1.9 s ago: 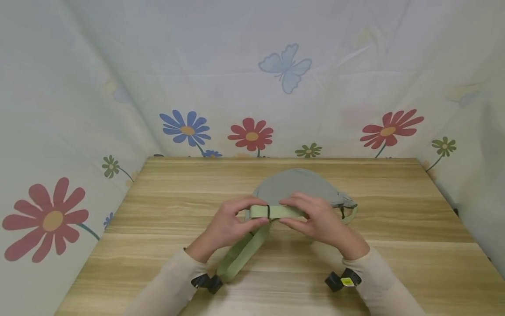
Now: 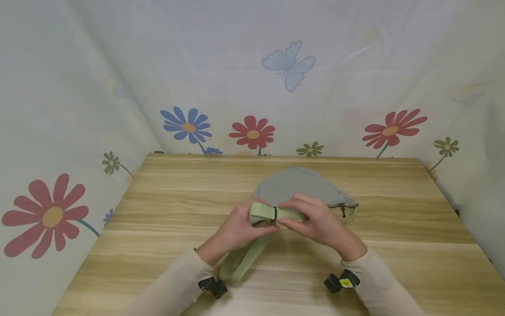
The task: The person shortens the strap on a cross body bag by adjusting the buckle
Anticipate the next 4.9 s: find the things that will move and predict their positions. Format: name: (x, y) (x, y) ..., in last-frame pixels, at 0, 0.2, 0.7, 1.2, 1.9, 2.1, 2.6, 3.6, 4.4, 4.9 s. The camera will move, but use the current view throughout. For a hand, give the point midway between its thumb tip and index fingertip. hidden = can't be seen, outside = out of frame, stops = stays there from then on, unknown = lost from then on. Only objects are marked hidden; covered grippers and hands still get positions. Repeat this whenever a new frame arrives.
left hand: (270, 218) (270, 218) (270, 218) (268, 220) (258, 219) (251, 220) (231, 223) (267, 214) (268, 210) (267, 210)
right hand: (273, 215) (274, 215) (269, 215) (274, 218) (280, 218) (284, 216) (288, 214) (284, 212) (279, 212) (278, 210)

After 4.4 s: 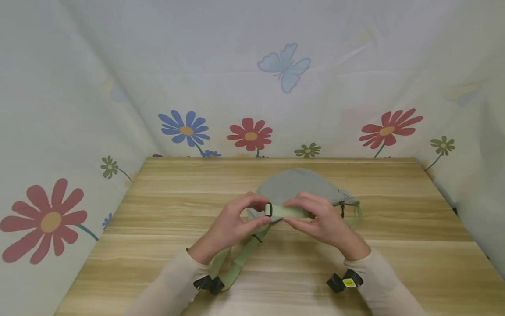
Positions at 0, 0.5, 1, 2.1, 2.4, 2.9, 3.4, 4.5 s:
left hand: (266, 211) (265, 211) (265, 210) (266, 210) (267, 212) (268, 214) (272, 218) (255, 217)

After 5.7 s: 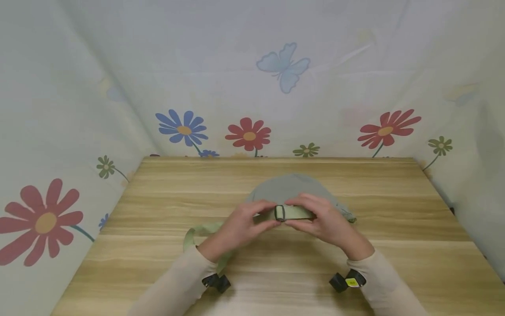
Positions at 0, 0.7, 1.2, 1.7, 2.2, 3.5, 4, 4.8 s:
left hand: (275, 215) (272, 213) (272, 213) (267, 207) (272, 210) (278, 208) (276, 209) (274, 207)

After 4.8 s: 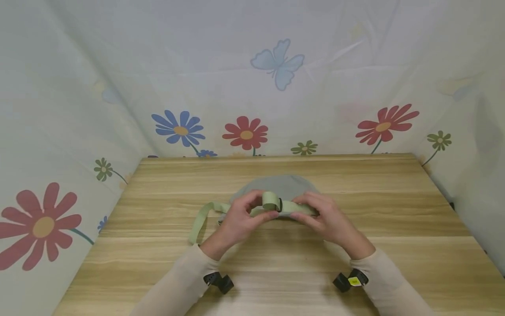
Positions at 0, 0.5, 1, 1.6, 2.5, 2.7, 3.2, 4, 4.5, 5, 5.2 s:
left hand: (271, 206) (271, 208) (273, 209) (274, 210) (276, 213) (273, 213) (273, 213) (259, 213) (229, 220) (277, 208) (281, 207)

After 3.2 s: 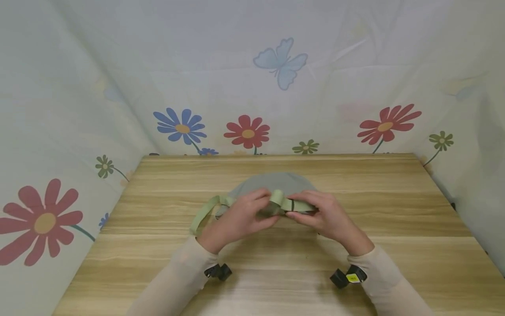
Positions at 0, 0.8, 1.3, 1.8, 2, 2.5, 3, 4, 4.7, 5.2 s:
left hand: (274, 212) (260, 212) (230, 218) (279, 207) (282, 206) (285, 206) (287, 206) (282, 203) (281, 200) (280, 205)
right hand: (282, 207) (291, 204) (294, 206) (284, 203) (288, 203) (296, 207) (293, 206) (290, 204) stops

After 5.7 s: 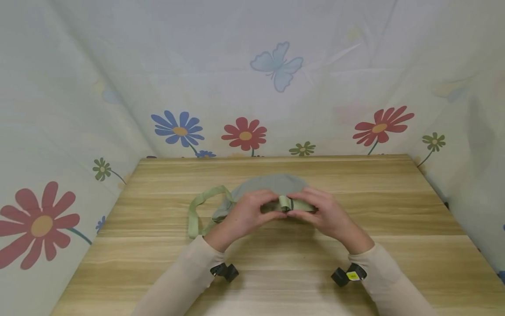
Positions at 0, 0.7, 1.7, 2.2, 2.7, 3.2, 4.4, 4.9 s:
left hand: (279, 208) (272, 211) (276, 209) (274, 212) (259, 210) (260, 207) (255, 210) (255, 207)
right hand: (284, 205) (283, 208) (286, 203) (284, 210) (287, 204) (288, 203) (293, 200) (295, 199)

